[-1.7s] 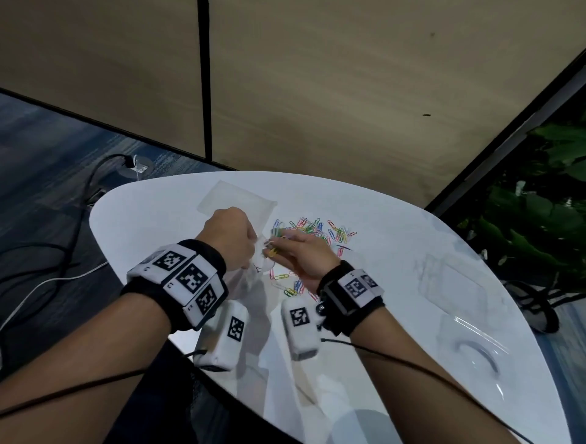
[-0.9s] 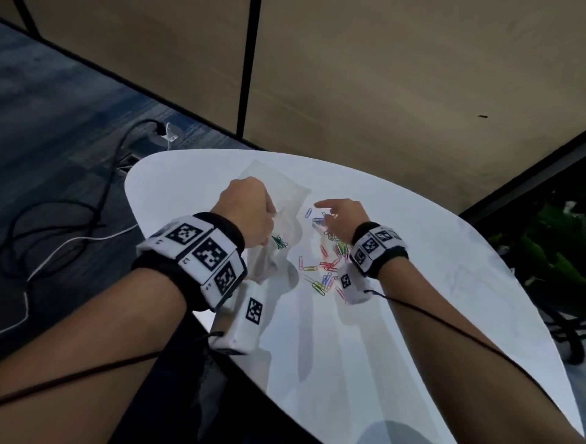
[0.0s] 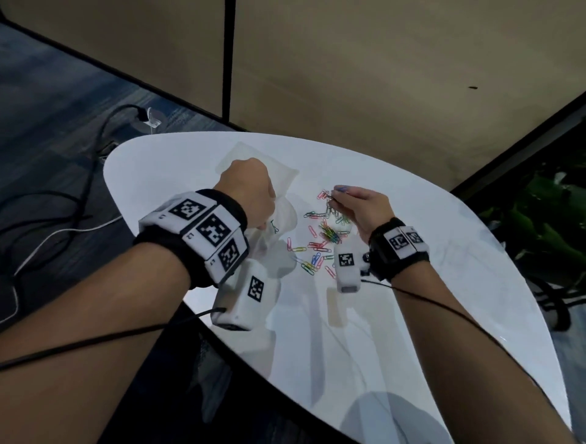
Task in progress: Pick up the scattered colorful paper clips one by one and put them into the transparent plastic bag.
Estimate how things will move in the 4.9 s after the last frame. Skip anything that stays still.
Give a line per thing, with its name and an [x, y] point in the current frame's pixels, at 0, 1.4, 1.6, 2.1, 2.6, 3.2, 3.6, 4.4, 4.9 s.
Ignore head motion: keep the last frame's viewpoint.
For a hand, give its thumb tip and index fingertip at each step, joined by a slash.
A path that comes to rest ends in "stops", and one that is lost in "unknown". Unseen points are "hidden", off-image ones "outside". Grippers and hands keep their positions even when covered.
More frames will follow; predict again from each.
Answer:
clear zip bag for paper clips: [273, 233] [271, 232] [272, 232] [276, 231] [278, 244] [282, 236] [280, 234] [305, 243] [301, 260]
colorful paper clips: [322, 234] [340, 218] [342, 215] [340, 235] [357, 216] [340, 231] [344, 220] [355, 238] [356, 220]
left hand: [264, 196]/[272, 200] [259, 208]/[267, 202] [258, 207]/[268, 202] [261, 204]/[272, 204] [275, 209]/[286, 215] [264, 205]/[278, 207] [265, 209]/[277, 207] [293, 214]/[305, 222] [308, 225]/[317, 227]
right hand: [333, 196]/[334, 193] [330, 274]/[319, 254] [332, 266]/[320, 232] [351, 232]/[349, 228] [292, 224]/[286, 220] [333, 243]/[335, 228] [329, 283]/[317, 252] [354, 221]/[351, 218] [320, 241]/[311, 238]

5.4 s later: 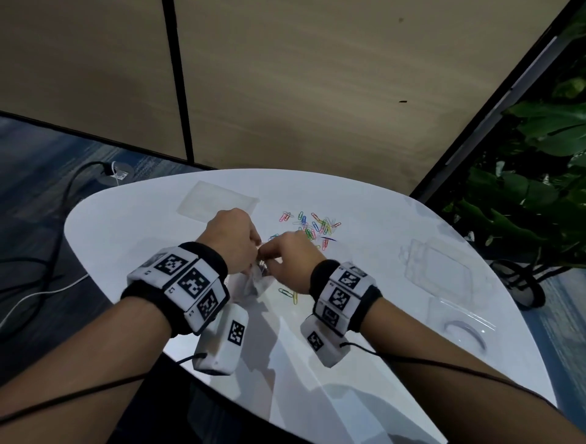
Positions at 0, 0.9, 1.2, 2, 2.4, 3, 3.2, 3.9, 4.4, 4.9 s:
clear zip bag for paper clips: [251, 281] [248, 269] [250, 270] [252, 272] [260, 271] [244, 266] [242, 264] [252, 263] [253, 268] [247, 266]
colorful paper clips: [309, 229] [309, 229] [309, 229] [309, 229] [309, 229] [309, 229] [298, 245] [300, 260] stops
left hand: [248, 241]/[258, 246] [234, 250]/[241, 242] [235, 248]/[244, 241] [239, 251]/[250, 245] [250, 243]/[259, 246] [230, 237]/[238, 237] [229, 234]/[238, 235] [239, 240]/[247, 238] [251, 236]/[251, 230] [240, 229]/[245, 226]
right hand: [275, 259]/[255, 265] [310, 285]/[300, 266] [317, 302]/[304, 274] [323, 279]/[319, 277] [285, 242]/[281, 240] [327, 237]/[336, 240] [305, 220]/[320, 213] [315, 220]/[314, 215] [263, 242]/[255, 240] [266, 237]/[252, 239]

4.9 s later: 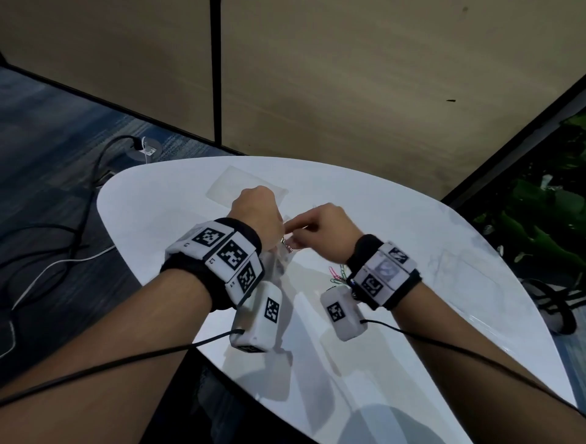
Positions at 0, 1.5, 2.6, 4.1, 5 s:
colorful paper clips: [339, 273] [339, 273] [332, 262] [290, 231] hidden
left hand: [275, 222]/[279, 220] [268, 226]/[277, 227] [262, 225]/[274, 225] [277, 226]/[281, 227] [273, 227]/[282, 228]
right hand: [299, 233]/[285, 233] [351, 235]/[348, 234] [322, 261]/[317, 240] [288, 242]/[287, 235] [292, 253]/[276, 260]

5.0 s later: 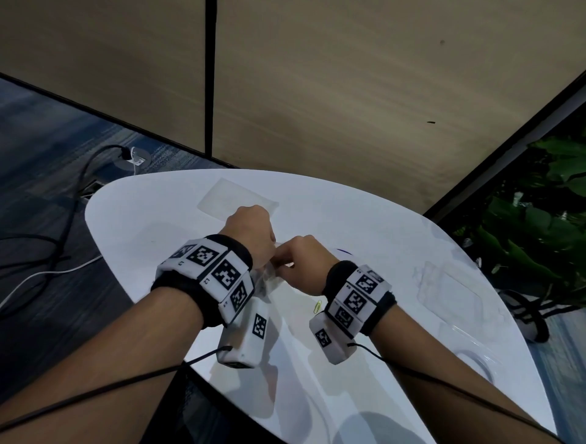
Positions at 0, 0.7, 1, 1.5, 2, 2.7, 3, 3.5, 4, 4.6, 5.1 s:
clear zip bag for paper clips: [266, 279] [274, 267] [275, 267] [279, 271] [284, 273] [291, 293] [289, 279] [280, 277] stops
colorful paper clips: hidden [327, 290] [332, 302] [323, 310] [333, 302] [303, 277] [333, 312] [325, 311] [328, 320] [326, 318] [323, 318]
left hand: [266, 240]/[274, 241] [261, 246]/[264, 235] [262, 244]/[266, 237] [269, 244]/[272, 241] [278, 246]/[282, 249] [294, 260]/[303, 265] [280, 251]/[285, 252] [269, 255]/[269, 241] [275, 255]/[276, 243] [266, 252]/[272, 248] [269, 253]/[272, 250]
right hand: [285, 266]/[268, 272] [338, 287]/[321, 265] [344, 307]/[338, 278] [342, 322]/[333, 316] [340, 288]/[342, 289] [311, 277]/[292, 274] [344, 253]/[318, 251] [348, 311]/[330, 285] [346, 346]/[336, 336] [341, 324]/[332, 324] [334, 318]/[329, 322]

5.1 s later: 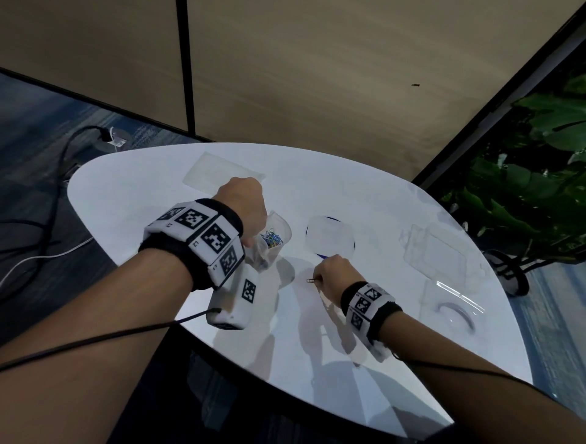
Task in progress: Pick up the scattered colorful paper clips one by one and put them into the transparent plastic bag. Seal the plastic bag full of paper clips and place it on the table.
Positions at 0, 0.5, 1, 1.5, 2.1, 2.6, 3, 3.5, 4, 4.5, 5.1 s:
clear zip bag for paper clips: [269, 242] [270, 244] [265, 252] [271, 243] [270, 244] [272, 244] [272, 243] [263, 254] [274, 278] [273, 277] [268, 269]
colorful paper clips: [312, 280] [319, 270] [319, 271] [315, 269] [313, 285] [317, 264] [300, 223] [259, 266] [274, 292] [272, 289] [269, 281]
left hand: [255, 218]/[258, 216] [262, 217]/[263, 218] [263, 223]/[264, 219] [255, 219]/[261, 212] [261, 223]/[263, 218] [261, 224]/[263, 219] [263, 220]/[264, 219] [258, 219]/[272, 214] [262, 237]/[260, 242] [257, 231]/[254, 239] [244, 211]/[246, 200]
right hand: [323, 280]/[319, 284] [320, 270]/[322, 268] [277, 235]/[274, 229] [321, 271]/[329, 282] [317, 290]/[322, 287] [330, 274]/[323, 269] [303, 224]/[304, 214] [275, 251]/[281, 255] [269, 233]/[272, 239] [282, 236]/[283, 241] [331, 247]/[330, 245]

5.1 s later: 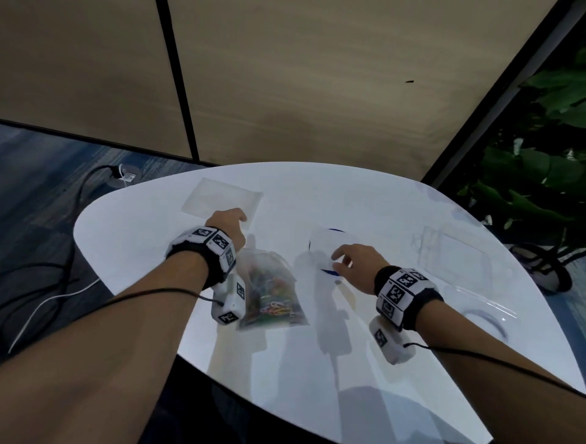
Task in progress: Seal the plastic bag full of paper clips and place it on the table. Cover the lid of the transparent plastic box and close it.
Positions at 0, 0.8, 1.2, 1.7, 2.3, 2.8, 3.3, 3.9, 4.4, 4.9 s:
clear zip bag for paper clips: [271, 290] [275, 287] [265, 284] [282, 273] stops
empty flat plastic bag: [222, 201] [222, 201] [222, 201] [222, 201] [327, 193] [380, 274] [373, 280] [362, 291] stops
transparent plastic box: [455, 258] [455, 258] [455, 258] [452, 256] [387, 266] [363, 288] stops
transparent box lid with handle: [482, 320] [482, 320] [482, 320] [482, 320] [482, 320] [482, 320] [472, 326] [463, 240] [376, 267] [369, 285]
left hand: [240, 234]/[243, 221] [271, 253]/[268, 257] [261, 245]/[261, 244] [253, 228]/[250, 232] [308, 193]/[327, 189] [364, 265]/[388, 276] [367, 270]/[371, 255] [364, 254]/[375, 242] [339, 263]/[333, 268] [349, 293]/[332, 258]
right hand: [334, 261]/[333, 259] [278, 245]/[276, 248] [292, 242]/[293, 245] [431, 264]/[452, 250] [375, 296]/[366, 292] [481, 310]/[472, 304] [457, 333]/[518, 317] [500, 227]/[489, 203] [409, 272]/[409, 268] [413, 301]/[413, 287]

